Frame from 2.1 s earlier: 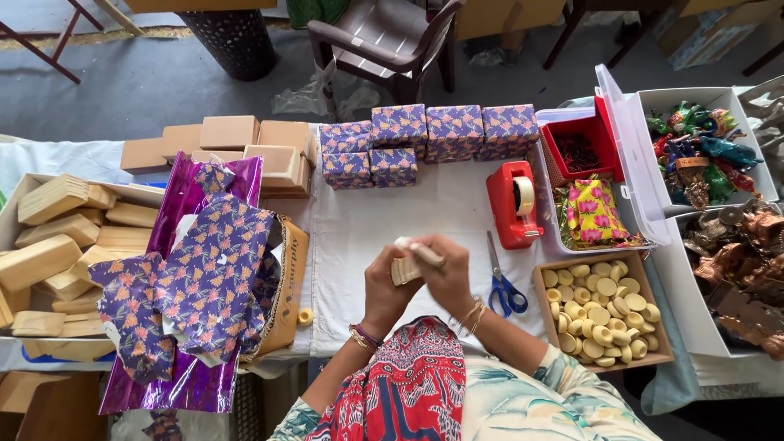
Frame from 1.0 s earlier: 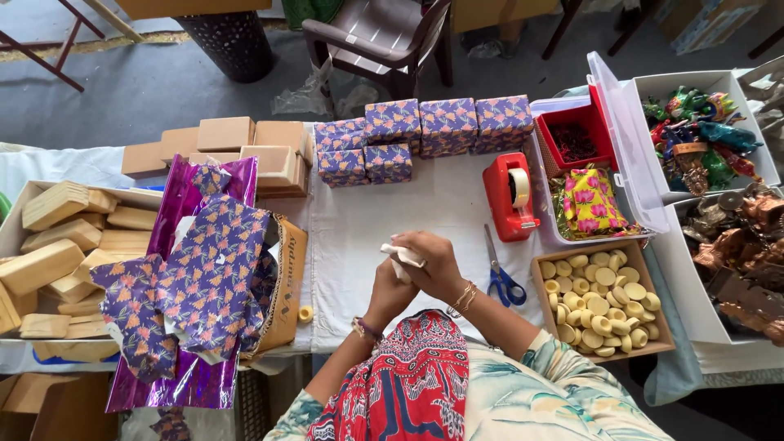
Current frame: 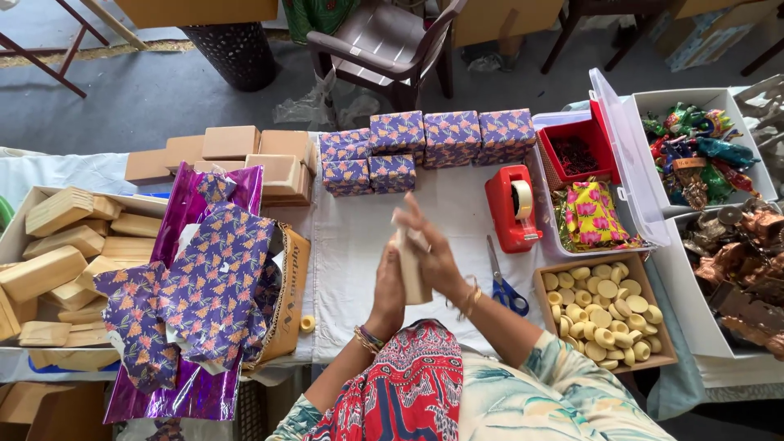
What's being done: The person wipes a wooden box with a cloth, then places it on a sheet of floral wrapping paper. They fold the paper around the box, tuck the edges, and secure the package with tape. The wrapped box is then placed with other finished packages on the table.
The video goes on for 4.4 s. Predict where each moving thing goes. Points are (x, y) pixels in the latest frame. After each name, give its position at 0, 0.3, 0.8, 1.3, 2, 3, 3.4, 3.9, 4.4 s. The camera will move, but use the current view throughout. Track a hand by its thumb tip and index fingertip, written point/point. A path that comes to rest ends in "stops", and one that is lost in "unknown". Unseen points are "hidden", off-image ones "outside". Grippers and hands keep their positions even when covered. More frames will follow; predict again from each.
wooden box with swivel lid: (414, 269) (418, 272) (424, 274) (409, 261) (412, 264) (393, 258) (395, 249) (394, 249) hidden
cream wiping cloth: (408, 233) (413, 239) (426, 233) (413, 249) (412, 238) (409, 264) (401, 278) (401, 265) (418, 256)
left hand: (386, 248)/(399, 231) (393, 250)/(410, 235) (397, 248)/(416, 233) (386, 236)/(407, 220) (388, 250)/(402, 229) (374, 242)/(402, 228) (383, 245)/(405, 230) (385, 245)/(408, 228) (436, 265)/(425, 239)
right hand: (404, 244)/(393, 219) (403, 249)/(391, 226) (416, 241)/(415, 206) (411, 257)/(403, 225) (405, 242)/(400, 209) (408, 260)/(398, 230) (404, 273)/(401, 235) (397, 262)/(387, 232) (408, 261)/(406, 246)

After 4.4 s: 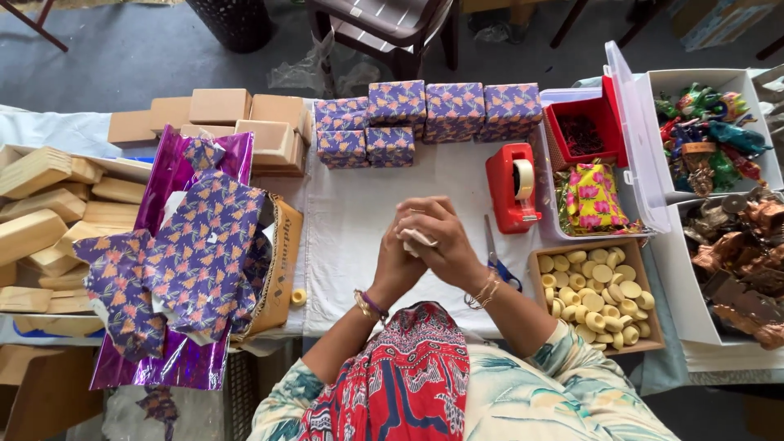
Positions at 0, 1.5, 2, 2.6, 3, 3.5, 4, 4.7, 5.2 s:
wooden box with swivel lid: hidden (424, 232) (412, 236) (424, 238) (412, 275) (415, 265) (417, 263) (428, 253) (428, 254)
cream wiping cloth: (416, 239) (443, 202) (427, 217) (446, 200) (414, 252) (417, 237) (420, 238) (460, 233) (440, 228)
left hand: (433, 250)/(423, 222) (445, 250)/(433, 216) (428, 246)/(418, 228) (441, 252)/(427, 226) (438, 274)/(422, 246) (434, 271)/(427, 251) (437, 268)/(426, 252) (444, 266)/(435, 236) (438, 264)/(429, 242)
right hand: (406, 244)/(404, 229) (433, 204)/(438, 192) (404, 236)/(402, 211) (435, 207)/(425, 194) (396, 276)/(393, 264) (403, 270)/(396, 252) (410, 250)/(405, 234) (458, 222)/(449, 222) (426, 244)/(417, 224)

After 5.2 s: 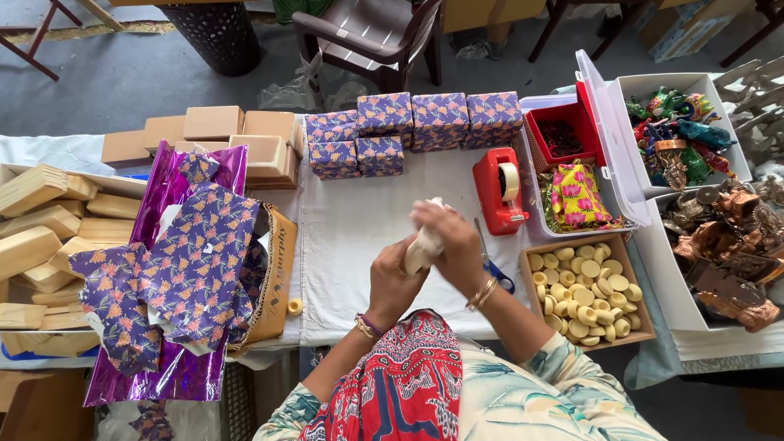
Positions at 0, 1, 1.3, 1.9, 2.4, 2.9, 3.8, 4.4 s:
wooden box with swivel lid: (420, 252) (405, 252) (409, 254) (393, 255) (411, 256) (405, 262) (397, 223) (398, 237)
cream wiping cloth: (430, 225) (413, 227) (413, 224) (403, 236) (417, 242) (404, 257) (389, 239) (397, 220)
left hand: (430, 262)/(420, 240) (416, 259)/(406, 241) (420, 262)/(409, 237) (412, 261)/(406, 245) (427, 265)/(417, 242) (420, 266)/(412, 244) (404, 236)/(401, 214) (381, 231)/(393, 212)
right hand: (418, 242)/(408, 222) (395, 244)/(386, 224) (409, 224)/(399, 220) (379, 263)/(363, 242) (409, 231)/(411, 223) (399, 261)/(392, 243) (371, 262)/(358, 232) (392, 233)/(390, 196)

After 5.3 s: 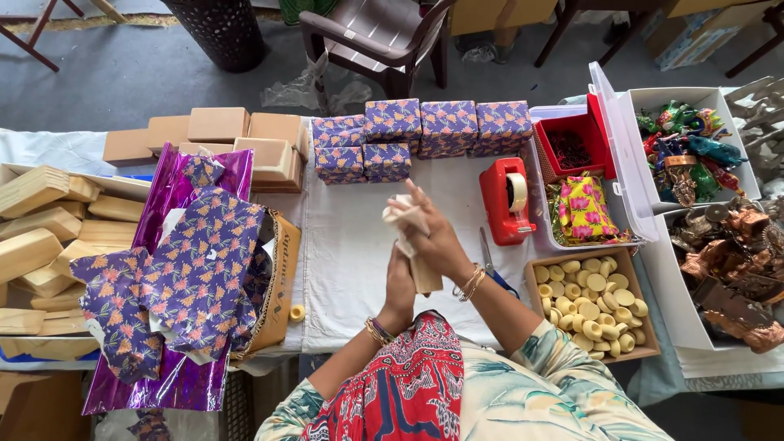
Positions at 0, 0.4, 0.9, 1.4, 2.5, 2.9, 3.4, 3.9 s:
wooden box with swivel lid: (423, 266) (406, 251) (385, 227) (381, 226) (401, 234) (392, 234) (410, 240) (412, 237)
cream wiping cloth: (405, 220) (403, 234) (398, 250) (394, 258) (404, 216) (398, 234) (414, 221) (445, 213)
left hand: (399, 245)/(411, 232) (381, 244)/(403, 229) (375, 227)/(382, 217) (368, 227)/(377, 205) (393, 235)/(394, 211) (377, 237)/(396, 219) (398, 235)/(414, 227) (435, 250)/(400, 216)
right hand: (393, 239)/(384, 228) (396, 264)/(385, 250) (414, 249)/(404, 238) (403, 266)/(391, 227) (409, 218)/(398, 191) (402, 237)/(391, 205) (418, 228)/(410, 204) (446, 207)/(436, 203)

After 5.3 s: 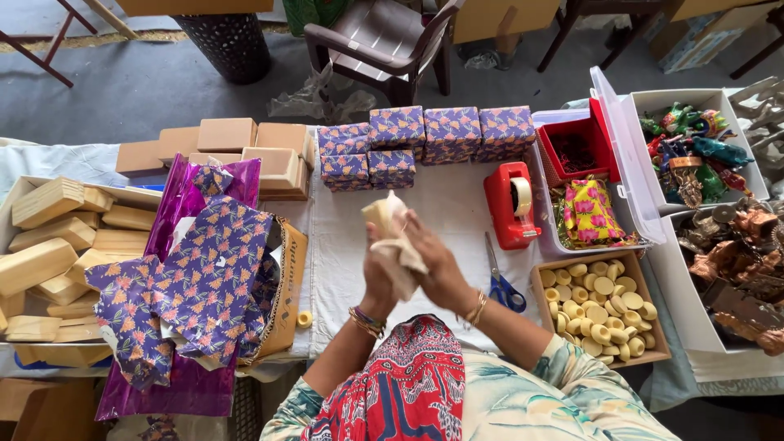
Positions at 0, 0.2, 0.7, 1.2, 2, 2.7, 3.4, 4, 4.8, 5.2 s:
wooden box with swivel lid: (383, 228) (395, 241) (410, 250) (420, 245) (388, 242) (406, 246) (434, 264) (372, 261) (331, 249) (377, 256)
cream wiping cloth: (398, 254) (398, 246) (406, 237) (424, 210) (419, 229) (413, 250) (440, 250) (386, 274) (366, 317) (379, 249)
left hand: (366, 229)/(398, 217) (387, 252)/(409, 237) (395, 248)/(408, 231) (401, 241)/(417, 227) (365, 232)/(378, 215) (391, 235)/(408, 237) (423, 253)/(434, 260) (369, 253)/(384, 250) (308, 234)/(341, 226) (348, 240)/(375, 233)
right hand: (405, 252)/(411, 209) (402, 254)/(386, 220) (403, 248)/(395, 214) (435, 220)/(421, 211) (420, 304)/(426, 304) (422, 276)/(412, 264) (450, 267)/(441, 251) (390, 288)/(395, 278) (374, 321)/(358, 305) (393, 253)/(383, 232)

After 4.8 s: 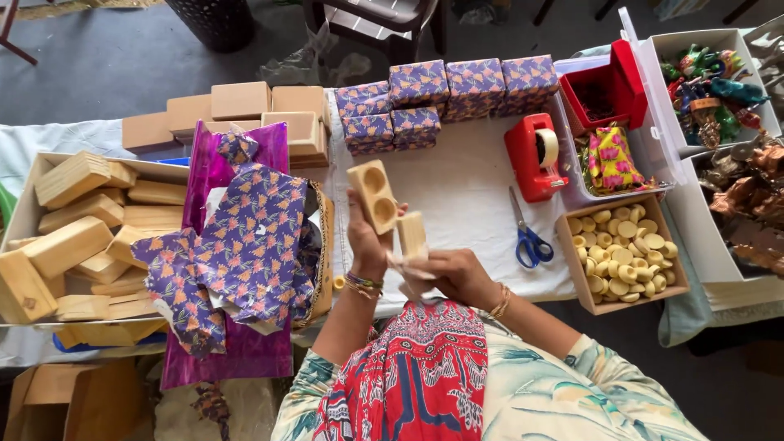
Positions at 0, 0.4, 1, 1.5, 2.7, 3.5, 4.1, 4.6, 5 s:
wooden box with swivel lid: (382, 208) (433, 202) (423, 175) (443, 167) (435, 197) (391, 221) stops
cream wiping cloth: (413, 274) (424, 206) (484, 224) (610, 218) stops
large floral wrapping paper sheet: (254, 245) (254, 245) (254, 245) (254, 245) (254, 245) (254, 245) (313, 191) (377, 183) (356, 174)
torn floral wrapping paper piece: (180, 287) (180, 287) (180, 287) (180, 287) (180, 287) (183, 297) (248, 281) (214, 258) (191, 232)
left hand: (349, 196)/(379, 187) (387, 201)/(411, 193) (416, 206)/(406, 192) (382, 189)/(398, 183) (397, 222)/(382, 200) (248, 227)/(219, 221) (342, 226)/(332, 208) (205, 267)/(184, 262) (202, 237)/(131, 221)
right hand: (424, 277)/(409, 262) (441, 209)/(433, 188) (490, 238)/(489, 225) (483, 235)/(491, 216) (446, 201)/(442, 190) (368, 213)/(365, 201) (325, 190)/(321, 176) (403, 141)/(398, 139) (384, 149)/(381, 143)

